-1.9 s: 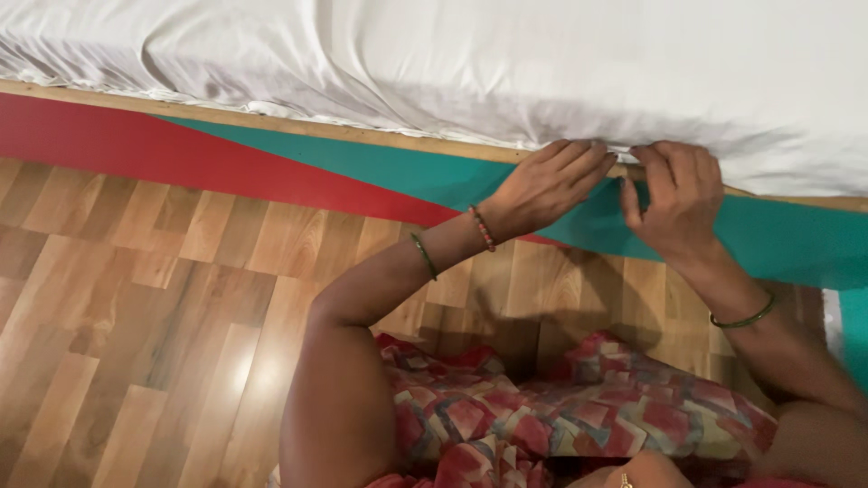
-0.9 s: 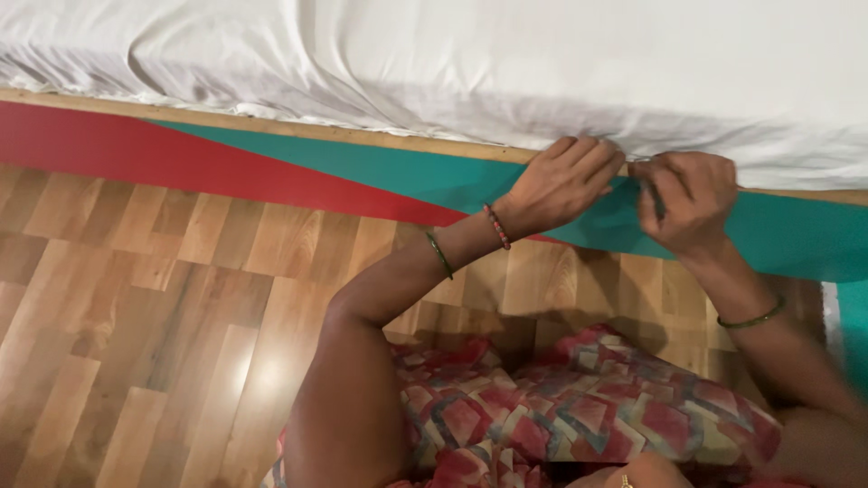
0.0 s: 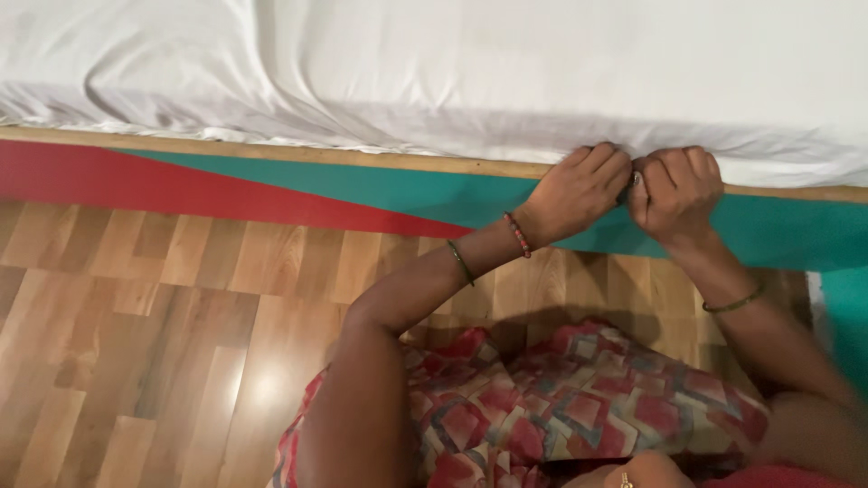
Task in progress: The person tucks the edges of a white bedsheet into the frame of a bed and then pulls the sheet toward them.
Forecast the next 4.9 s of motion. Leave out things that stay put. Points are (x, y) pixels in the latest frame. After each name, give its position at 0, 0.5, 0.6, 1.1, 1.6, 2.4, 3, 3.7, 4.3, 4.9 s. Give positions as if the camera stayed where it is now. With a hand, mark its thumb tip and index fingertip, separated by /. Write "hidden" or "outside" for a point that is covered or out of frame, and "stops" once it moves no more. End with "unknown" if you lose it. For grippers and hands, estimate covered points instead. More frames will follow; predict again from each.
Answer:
white bedsheet: (495, 81) (505, 73) (497, 78) (496, 81) (486, 66) (528, 53) (551, 66) (468, 70) (361, 51) (318, 64)
left hand: (612, 198)/(620, 169) (636, 202)/(664, 161) (646, 189)/(664, 161) (651, 193)/(660, 173) (613, 104)/(596, 36) (587, 103)/(558, 41) (595, 102)/(559, 46) (580, 133)/(569, 66) (347, 85)/(320, 30) (255, 102)/(218, 68)
right hand: (639, 168)/(640, 166) (677, 175)/(682, 165) (677, 176)/(684, 167) (682, 171)/(689, 173) (616, 115)/(627, 62) (591, 99)/(601, 50) (615, 91)/(605, 58) (578, 124)/(589, 78) (335, 117)/(325, 37) (304, 118)/(284, 76)

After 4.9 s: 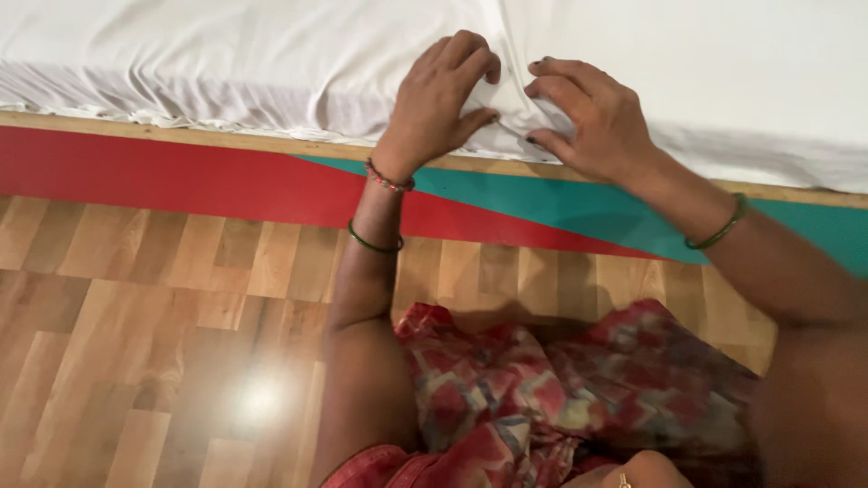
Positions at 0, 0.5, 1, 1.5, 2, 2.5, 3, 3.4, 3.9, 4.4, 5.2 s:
white bedsheet: (590, 81) (570, 66) (541, 76) (531, 76) (552, 80) (551, 82) (547, 87) (540, 82) (513, 83) (532, 80) (528, 78)
left hand: (494, 115)/(486, 80) (473, 120)/(465, 117) (503, 160)/(518, 140) (532, 186)/(523, 155) (530, 175)/(520, 157) (563, 197)/(571, 159) (562, 198)/(569, 160) (477, 183)/(474, 155) (464, 177)/(443, 146) (437, 166)/(433, 141) (356, 97)/(352, 96)
right hand: (532, 133)/(536, 91) (517, 127)/(525, 121) (562, 170)/(552, 145) (538, 190)/(539, 153) (559, 189)/(562, 163) (589, 195)/(589, 161) (583, 192)/(585, 167) (529, 210)/(516, 165) (471, 174)/(464, 152) (467, 184)/(455, 147) (436, 126)/(424, 114)

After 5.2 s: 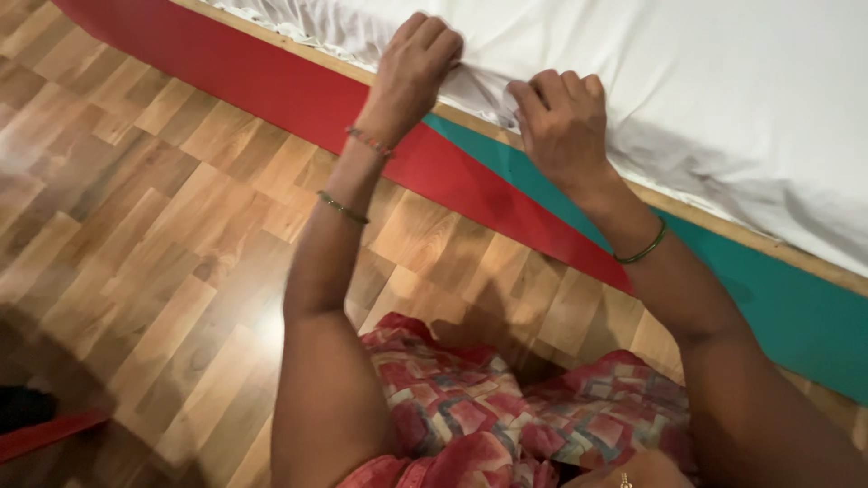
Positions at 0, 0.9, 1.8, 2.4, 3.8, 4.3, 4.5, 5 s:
white bedsheet: (624, 84) (610, 84) (629, 90) (584, 83) (613, 90) (636, 91) (626, 89) (622, 94)
left hand: (456, 59)/(453, 55) (503, 155)/(512, 125) (475, 136)/(476, 114) (473, 139)/(464, 110) (526, 159)/(516, 126) (520, 156)/(521, 137) (548, 180)/(559, 149) (562, 180)/(562, 153)
right hand: (520, 106)/(512, 90) (534, 164)/(530, 131) (515, 173)/(511, 127) (469, 131)/(473, 126) (521, 155)/(526, 139) (564, 192)/(570, 157) (582, 193)/(587, 158) (573, 188)/(576, 154)

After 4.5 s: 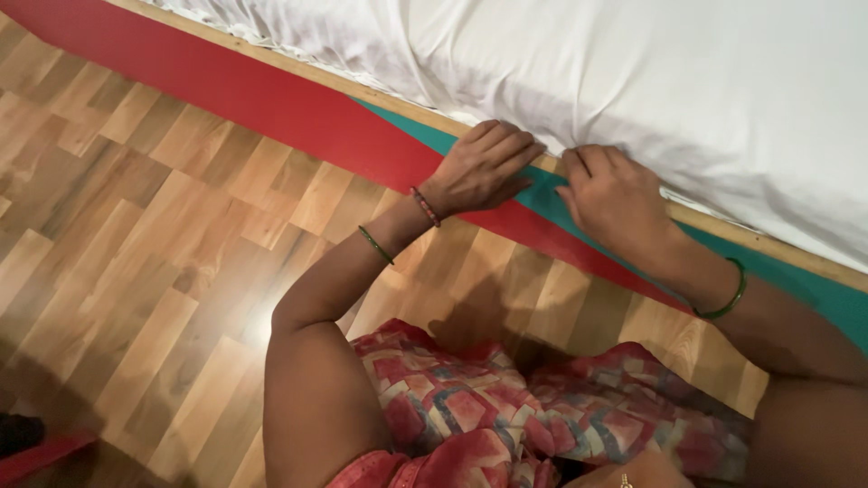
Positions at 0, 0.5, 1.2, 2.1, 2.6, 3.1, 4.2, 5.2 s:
white bedsheet: (604, 81) (601, 86) (610, 84) (618, 79) (626, 77) (683, 94) (609, 61) (489, 16)
left hand: (528, 179)/(536, 146) (542, 179)/(541, 151) (569, 198)/(583, 153) (589, 154)/(583, 130) (623, 82)/(605, 17) (610, 54)/(590, 9) (568, 13)/outside outside
right hand: (562, 192)/(567, 155) (554, 187)/(555, 151) (600, 210)/(606, 172) (594, 180)/(609, 135) (567, 128)/(623, 28) (550, 138)/(602, 27) (493, 113)/(529, 28) (436, 85)/outside

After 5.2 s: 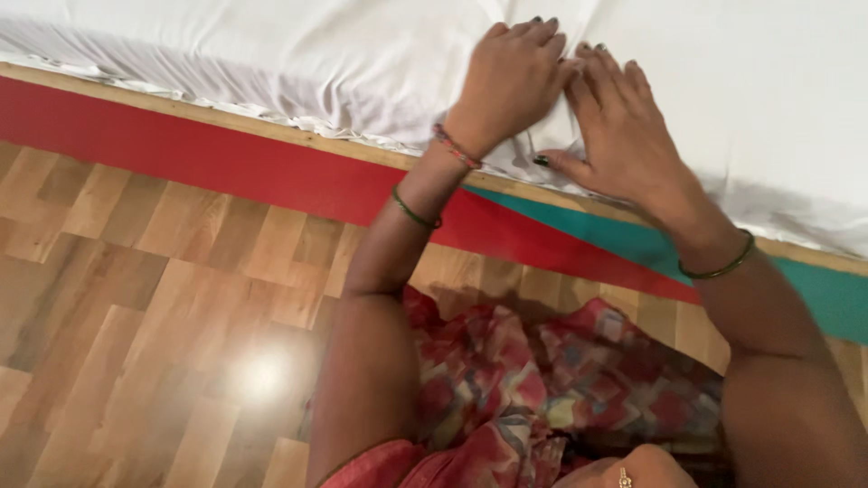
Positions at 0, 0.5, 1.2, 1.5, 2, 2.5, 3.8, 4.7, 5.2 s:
white bedsheet: (597, 88) (609, 77) (591, 77) (597, 86) (595, 91) (592, 95) (599, 97) (587, 100) (563, 95)
left hand: (570, 70)/(557, 49) (479, 86)/(481, 59) (476, 92)/(466, 83) (464, 110)/(453, 100) (509, 163)/(527, 118) (499, 173)/(501, 160) (527, 194)/(525, 182) (538, 208)/(541, 186) (471, 189)/(467, 165)
right hand: (542, 159)/(572, 72) (514, 133)/(517, 121) (485, 128)/(490, 95) (486, 118)/(484, 115) (556, 168)/(560, 137) (555, 202)/(550, 192) (548, 230)/(555, 187) (552, 217)/(565, 199) (498, 216)/(491, 170)

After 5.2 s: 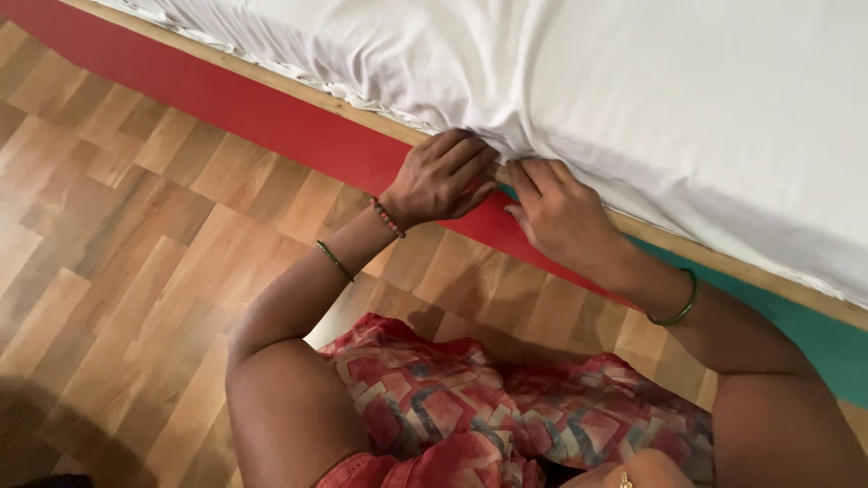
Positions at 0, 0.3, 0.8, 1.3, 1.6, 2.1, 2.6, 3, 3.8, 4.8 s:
white bedsheet: (604, 95) (590, 87) (601, 93) (582, 88) (594, 94) (626, 101) (630, 97) (609, 91) (583, 89) (597, 93)
left hand: (491, 182)/(491, 156) (499, 181)/(496, 157) (454, 163)/(457, 151) (442, 141)/(434, 135) (439, 132)/(432, 131) (513, 113)/(509, 82) (486, 87)/(487, 43) (427, 80)/(422, 65) (449, 134)/(445, 113) (492, 193)/(501, 156)
right hand: (514, 213)/(513, 165) (508, 190)/(508, 160) (496, 210)/(493, 164) (458, 176)/(457, 150) (448, 175)/(451, 156) (530, 172)/(542, 104) (526, 165)/(525, 96) (485, 135)/(472, 93) (489, 134)/(488, 127) (514, 204)/(516, 163)

